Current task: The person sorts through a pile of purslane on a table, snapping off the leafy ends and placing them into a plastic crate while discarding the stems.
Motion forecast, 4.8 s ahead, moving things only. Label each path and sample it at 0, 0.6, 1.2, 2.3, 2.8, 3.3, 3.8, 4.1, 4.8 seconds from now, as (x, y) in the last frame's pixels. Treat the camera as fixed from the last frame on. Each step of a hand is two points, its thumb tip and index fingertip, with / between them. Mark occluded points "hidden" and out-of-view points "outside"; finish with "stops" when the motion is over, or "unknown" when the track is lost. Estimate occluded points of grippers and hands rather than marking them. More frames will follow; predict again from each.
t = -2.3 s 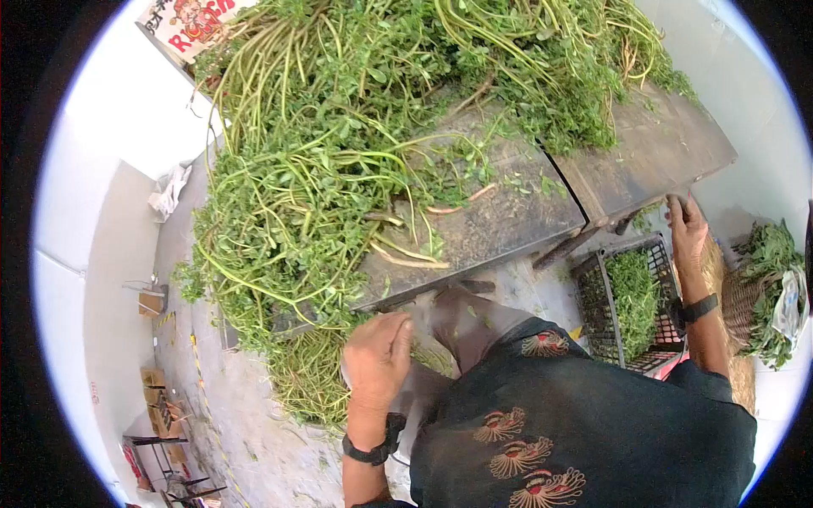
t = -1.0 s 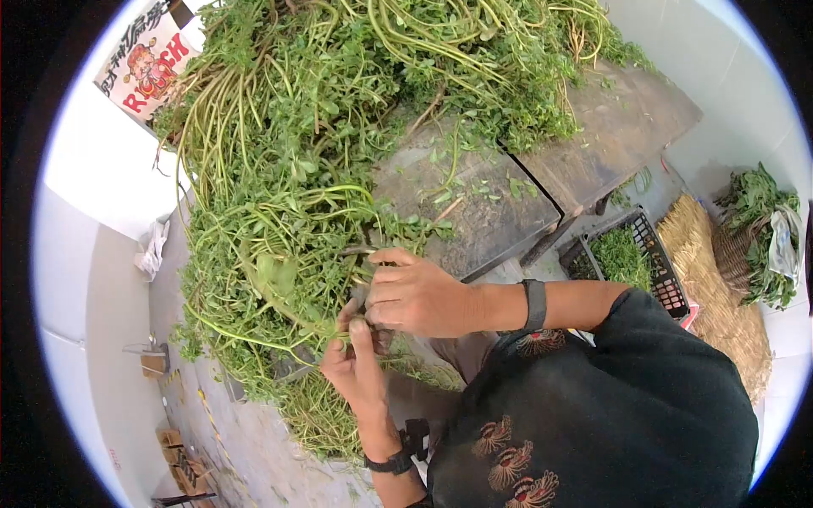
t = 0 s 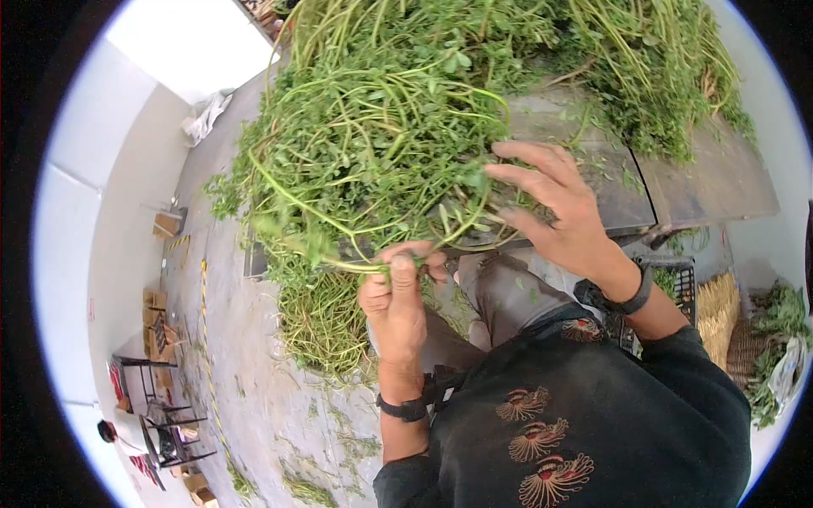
yellow-green purslane stem: (375, 267) (373, 277) (424, 267) (393, 291) (411, 285) (390, 339) (382, 337) (412, 338) (397, 340)
left hand: (404, 256)/(423, 245) (435, 272)/(453, 263) (473, 295)/(466, 274) (364, 280)/(394, 278) (347, 282)/(373, 276) (313, 304)/(333, 305) (334, 335)/(354, 312) (424, 338)/(431, 332) (438, 335)/(438, 330)
right hand: (510, 211)/(496, 170) (490, 256)/(465, 237) (456, 265)/(451, 255) (447, 310)/(446, 281) (458, 379)/(459, 366) (502, 254)/(480, 259) (437, 371)/(433, 352) (440, 352)/(447, 338) (457, 360)/(470, 353)

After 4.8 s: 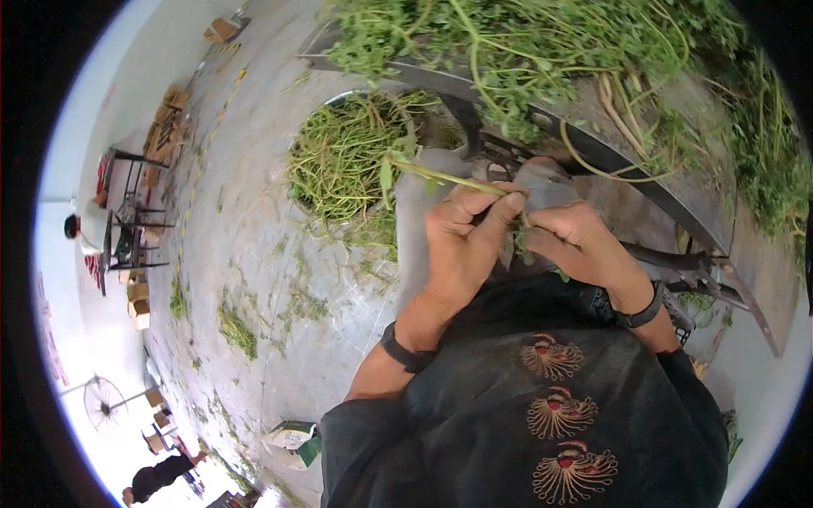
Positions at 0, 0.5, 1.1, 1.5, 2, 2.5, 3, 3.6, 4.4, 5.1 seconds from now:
yellow-green purslane stem: (460, 182) (442, 177) (301, 148) hidden hidden hidden hidden hidden hidden hidden
curved brownish forked purslane stem: (610, 174) (610, 174) (610, 174) (610, 174) (588, 207) (529, 231) (494, 236) (492, 216) (475, 213) (472, 190)
bunch of leafy purslane tips: (533, 244) (507, 231) (518, 281) (558, 247) (637, 234) hidden hidden hidden hidden hidden
left hand: (515, 203)/(516, 197) (473, 178)/(477, 174) (333, 136)/(333, 143) (517, 170)/(514, 161) (571, 155)/(579, 175) (507, 164)/(508, 189) (475, 153)/(490, 170) (484, 154)/(502, 161) (490, 174)/(490, 201) (507, 194)/(512, 200)
right hand: (522, 244)/(533, 247) (492, 213)/(500, 217) (497, 263)/(488, 271) (536, 260)/(527, 270) (617, 227)/(607, 224) (608, 205)/(595, 205) (554, 224)/(545, 223) (519, 232)/(523, 217) (537, 204)/(521, 202) (513, 236)/(516, 229)

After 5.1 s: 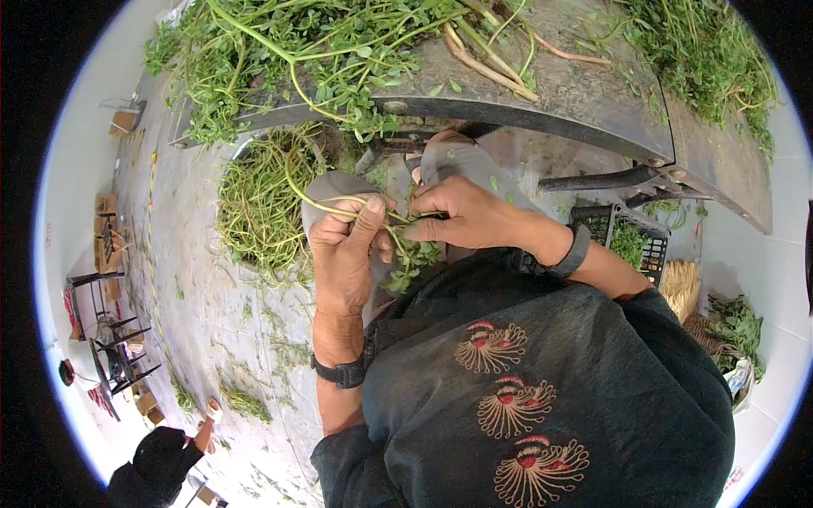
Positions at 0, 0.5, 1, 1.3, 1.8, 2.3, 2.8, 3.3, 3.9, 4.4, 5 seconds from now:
curved brownish forked purslane stem: (349, 212) (315, 229) (314, 215) (327, 212) (325, 222) hidden hidden hidden hidden hidden hidden
short curved purslane sprig: (609, 37) (609, 37) (609, 37) (609, 37) (609, 37) (609, 37) (609, 37) (609, 37) (612, 57) (621, 84) (591, 55)
bunch of leafy purslane tips: hidden hidden (413, 211) (425, 216) (439, 237) (471, 241) (646, 120) (680, 123) (690, 112) (660, 112) (613, 128)
left hand: (380, 204)/(390, 206) (380, 196)/(385, 202) (365, 183)/(375, 183) (386, 191)/(394, 184) (391, 205)/(406, 211) (246, 224)/(255, 228) (314, 22)/(319, 29) (609, 44)/(615, 33) (597, 25)/(593, 31) (600, 82)/(609, 52) (525, 99)/(530, 111)
right hand: (408, 240)/(416, 228) (420, 284)/(442, 260) (397, 209)/(398, 208) (408, 209)/(415, 207) (415, 239)/(421, 241) (446, 272)/(447, 266) (622, 107)/(621, 103) (665, 107)/(666, 100) (671, 92)/(685, 74) (658, 104)/(657, 80) (623, 81)/(605, 52)

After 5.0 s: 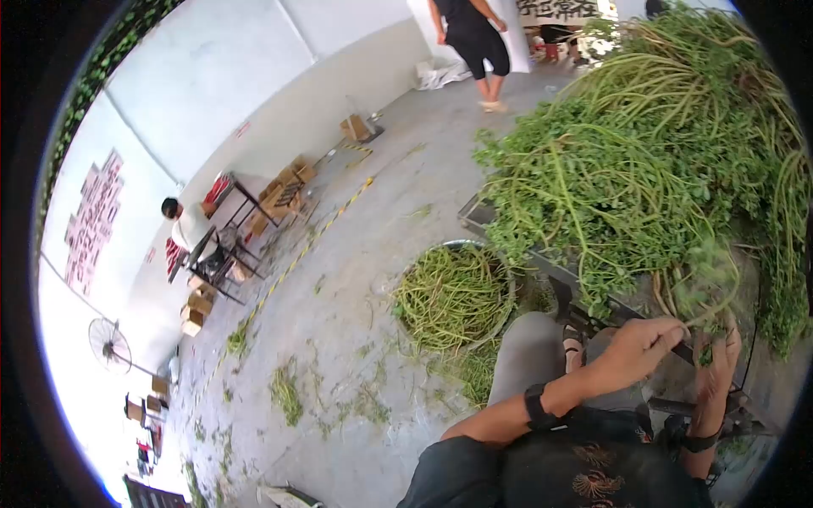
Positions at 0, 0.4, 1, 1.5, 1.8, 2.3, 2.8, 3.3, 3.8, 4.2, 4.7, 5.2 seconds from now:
short curved purslane sprig: (711, 311) (687, 314) (643, 308) (648, 325) (646, 313) (655, 351) (640, 360) hidden hidden hidden hidden hidden
long branching purslane stem: (578, 216) (578, 216) (578, 216) (578, 216) (578, 216) (578, 216) (578, 216) (578, 216) (578, 216) (566, 219) (661, 138) (755, 291)
bunch of leafy purslane tips: (706, 353) (690, 338) (721, 343) (677, 348) (688, 364) (701, 359) (687, 361) (680, 382) (718, 336) (716, 337) (718, 337) hidden
left hand: (675, 330)/(675, 335) (666, 337)/(659, 343) (663, 318)/(668, 326) (669, 339)/(667, 344) (670, 328)/(673, 321) (669, 354)/(676, 348) (657, 366)/(663, 360) (523, 315)/(517, 317) (553, 143)/(544, 137) (565, 159)/(559, 150) (694, 170)/(715, 154) (757, 414)/(785, 395)
right hand: (719, 328)/(720, 309) (681, 330)/(686, 328) (720, 326)/(713, 319) (671, 345)/(681, 335) (675, 364)/(684, 359) (697, 357)/(704, 325) (677, 357)/(671, 352) (670, 369)/(665, 363) (725, 314)/(719, 316) (723, 315)/(717, 313) (723, 316)/(722, 309) (703, 300)/(709, 283)

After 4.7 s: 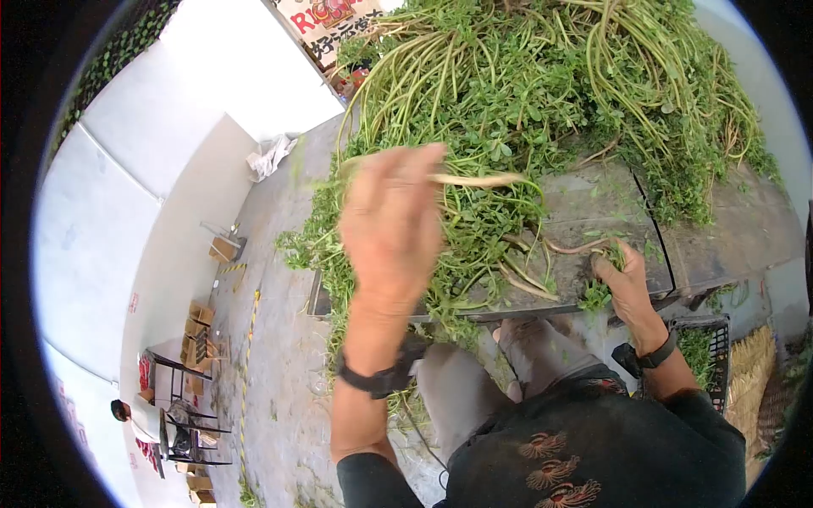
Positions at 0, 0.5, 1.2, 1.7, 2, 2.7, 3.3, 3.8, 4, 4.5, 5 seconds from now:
long branching purslane stem: (368, 178) (619, 214) (549, 329) (659, 427) (587, 312) (493, 270) (508, 288) (501, 312) (492, 310) (494, 329) (494, 328)
bunch of leafy purslane tips: (602, 279) hidden hidden hidden hidden (585, 291) (542, 385) (569, 357) (534, 364) (520, 364) (556, 372)
left hand: (424, 180)/(433, 146) (687, 356)/(720, 321) (543, 335)/(537, 309) (550, 503)/outside (515, 366)/(515, 344) (444, 273)/(437, 256) (456, 290)/(446, 273) (449, 324)/(451, 317) (453, 326)/(456, 320) (493, 357)/(488, 343) (454, 340)/(468, 359)
right hand: (593, 259)/(591, 248) (546, 276)/(547, 251) (581, 335)/(574, 302) (541, 315)/(557, 213) (595, 313)/(589, 273) (551, 311)/(553, 289) (535, 390)/(533, 376) (555, 372)/(552, 351) (524, 378)/(520, 359) (509, 366)/(505, 351) (543, 382)/(540, 373)

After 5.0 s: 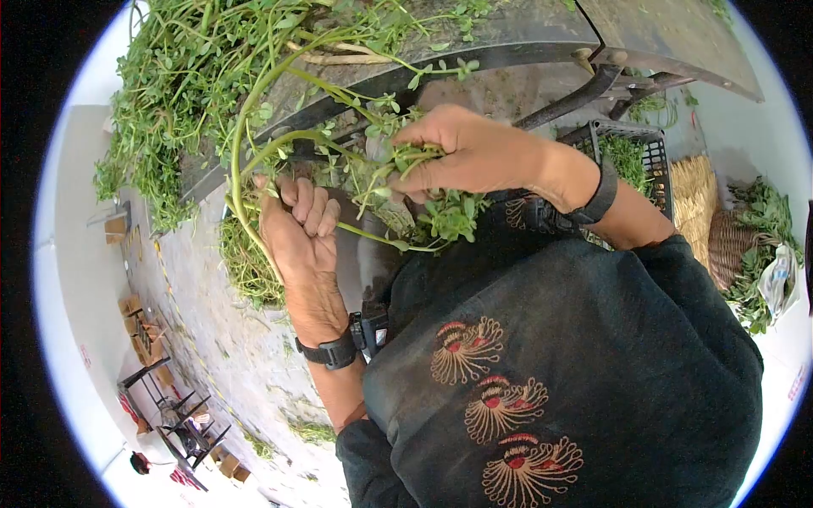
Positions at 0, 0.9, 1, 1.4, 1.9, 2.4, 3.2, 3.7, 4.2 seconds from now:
long branching purslane stem: (305, 137) (291, 148) (290, 145) (292, 147) (296, 146) (297, 147) (321, 142) (312, 194) (310, 213)
bunch of leafy purslane tips: (419, 175) (429, 188) (430, 188) (466, 168) (445, 203) (452, 201) (469, 380) (469, 172) (409, 140)
left hand: (263, 180)/(286, 198) (343, 165)/(371, 167) (336, 163)/(366, 168) (321, 170)/(350, 177) (322, 159)/(358, 162) (398, 169)/(413, 173) (314, 154)/(331, 158) (377, 297)/(381, 303) (372, 328)/(365, 326)
right hand: (395, 196)/(393, 183) (406, 206)/(417, 192) (414, 214)/(414, 186) (429, 165)/(422, 172) (430, 227)/(429, 203) (428, 212)/(423, 206) (488, 380)/(479, 367) (443, 167)/(428, 171) (380, 151)/(387, 144)

